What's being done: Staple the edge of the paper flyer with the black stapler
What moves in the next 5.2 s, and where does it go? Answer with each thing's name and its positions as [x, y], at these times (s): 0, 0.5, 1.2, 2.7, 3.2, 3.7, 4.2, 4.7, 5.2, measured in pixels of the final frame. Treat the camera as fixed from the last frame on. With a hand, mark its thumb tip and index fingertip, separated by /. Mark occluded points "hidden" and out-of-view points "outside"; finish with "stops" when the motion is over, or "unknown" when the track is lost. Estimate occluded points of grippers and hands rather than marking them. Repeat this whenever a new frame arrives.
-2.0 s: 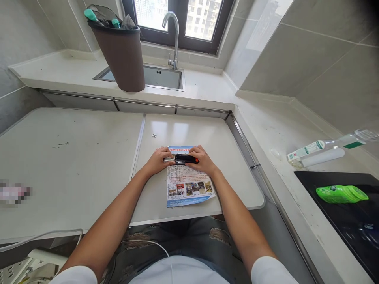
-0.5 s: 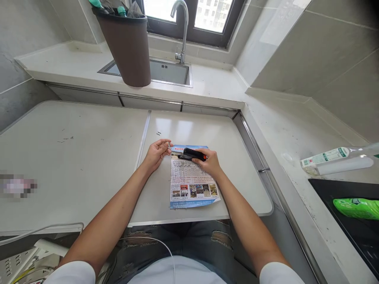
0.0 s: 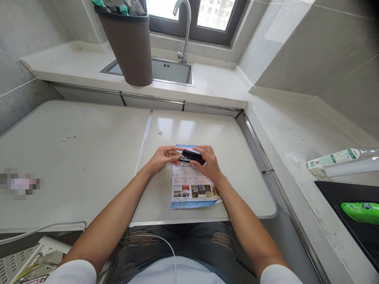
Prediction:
left hand: [180, 157]/[183, 150] [182, 162]/[183, 156] [168, 147]/[167, 150] [160, 141]/[163, 141] [175, 145]/[179, 147] [179, 153]/[179, 154] [176, 146]/[178, 149] [175, 145]/[177, 147] [175, 146]/[177, 145]
right hand: [190, 161]/[191, 149] [192, 161]/[185, 159] [221, 147]/[217, 139] [216, 146]/[213, 145] [193, 163]/[191, 151] [193, 161]/[192, 154] stops

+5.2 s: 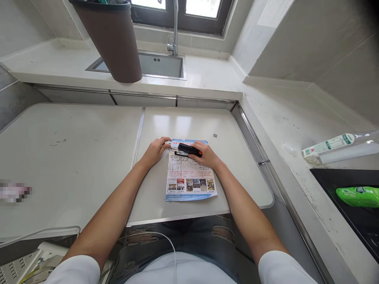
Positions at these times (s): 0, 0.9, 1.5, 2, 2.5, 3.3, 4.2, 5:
black stapler: [189, 150] [189, 150] [189, 150] [189, 150] [189, 150] [190, 153] [212, 138] [208, 140]
printed paper flyer: [189, 170] [189, 170] [189, 170] [189, 170] [189, 170] [189, 170] [187, 168] [179, 163]
left hand: [168, 143]/[171, 142] [170, 146]/[175, 146] [174, 149]/[175, 149] [174, 148]/[174, 148] [174, 149]/[177, 148] [177, 154]/[176, 147] [168, 145]/[170, 144] [160, 139]/[165, 139]
right hand: [188, 155]/[187, 148] [189, 155]/[188, 149] [189, 155]/[188, 150] [189, 155]/[188, 149] [188, 156]/[188, 149] [191, 155]/[190, 148] [211, 139]/[214, 135] [210, 143]/[205, 134]

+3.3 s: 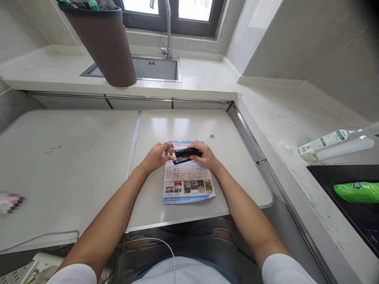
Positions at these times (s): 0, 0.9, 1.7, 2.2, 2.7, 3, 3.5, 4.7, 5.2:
black stapler: [187, 155] [209, 138] [205, 141] [204, 146] [200, 146] [198, 145] [195, 146] stops
printed paper flyer: [187, 172] [186, 170] [178, 165] [179, 167] stops
left hand: [174, 157]/[173, 149] [165, 148]/[167, 146] [157, 142]/[161, 141] [158, 143]/[164, 142] [161, 144]/[166, 143] stops
right hand: [188, 157]/[186, 150] [208, 140]/[211, 136] [207, 144]/[202, 135] [204, 147]/[197, 142] [198, 148]/[191, 142] [197, 147]/[189, 140] [195, 148]/[186, 141] [195, 148]/[187, 143] [196, 150]/[186, 145]

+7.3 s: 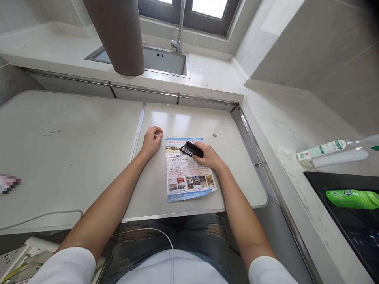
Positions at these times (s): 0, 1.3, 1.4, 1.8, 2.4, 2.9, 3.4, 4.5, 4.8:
black stapler: [192, 150] [219, 151] [219, 151] [219, 151] [219, 151] [219, 151] [219, 151] [174, 151] [163, 150]
printed paper flyer: [188, 168] [211, 165] [212, 165] [211, 164] [211, 164] [211, 164] [211, 164] [168, 170] [156, 169]
left hand: [161, 134]/[162, 134] [160, 134]/[162, 134] [160, 134]/[162, 134] [161, 134]/[162, 134] [161, 134]/[163, 135] [161, 135]/[163, 135] [161, 135]/[163, 135] [128, 141]/[129, 137] [125, 150]/[125, 143]
right hand: [194, 156]/[190, 148] [230, 138]/[228, 145] [230, 138]/[228, 145] [230, 138]/[228, 145] [230, 137]/[228, 145] [230, 136]/[228, 145] [223, 138]/[227, 143] [169, 142]/[161, 135] [158, 141]/[153, 131]

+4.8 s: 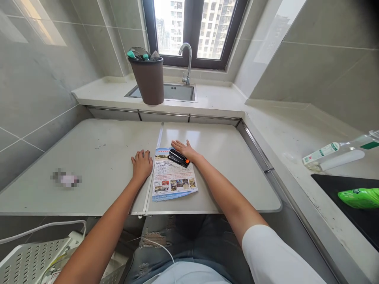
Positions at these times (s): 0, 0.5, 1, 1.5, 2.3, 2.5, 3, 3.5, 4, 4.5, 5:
black stapler: [179, 158] [178, 158] [178, 158] [178, 158] [180, 157] [190, 159] [200, 158] [199, 158] [200, 159] [196, 162] [198, 164]
printed paper flyer: [174, 174] [173, 173] [173, 173] [173, 173] [175, 174] [184, 173] [193, 173] stops
left hand: [150, 158]/[149, 153] [149, 157]/[150, 153] [149, 157]/[149, 154] [149, 157]/[149, 153] [149, 157]/[148, 153] [149, 157]/[149, 153] [148, 157]/[148, 153] [148, 157]/[148, 154] [182, 162]/[187, 157] [186, 169]/[189, 164] [186, 167]/[188, 165]
right hand: [175, 151]/[171, 143] [224, 154]/[223, 157] [226, 155]/[224, 157] [225, 155]/[223, 157] [180, 163]/[178, 155] [192, 164]/[190, 157] [200, 165]/[200, 155] [200, 164]/[199, 155] [202, 163]/[200, 156] [202, 162]/[200, 158] [211, 158]/[209, 166]

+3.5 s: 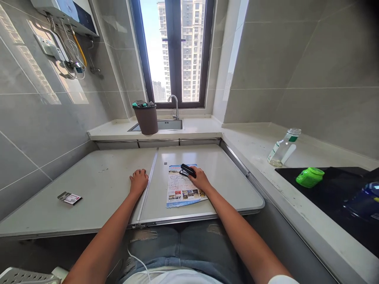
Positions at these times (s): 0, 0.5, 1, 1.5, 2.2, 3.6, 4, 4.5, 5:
left hand: [144, 175]/[145, 173] [173, 175]/[178, 170] [177, 181]/[180, 177] [178, 179]/[179, 178] [178, 180]/[178, 175] [173, 170]/[176, 170] [172, 171]/[174, 169] [166, 170]/[167, 165] [166, 167]/[167, 165]
right hand: [189, 176]/[188, 168] [191, 175]/[189, 168] [190, 173]/[189, 169] [197, 168]/[196, 175] [197, 171]/[199, 177] [191, 175]/[183, 173] [187, 177]/[181, 177] [195, 171]/[192, 167] [188, 180]/[190, 176]

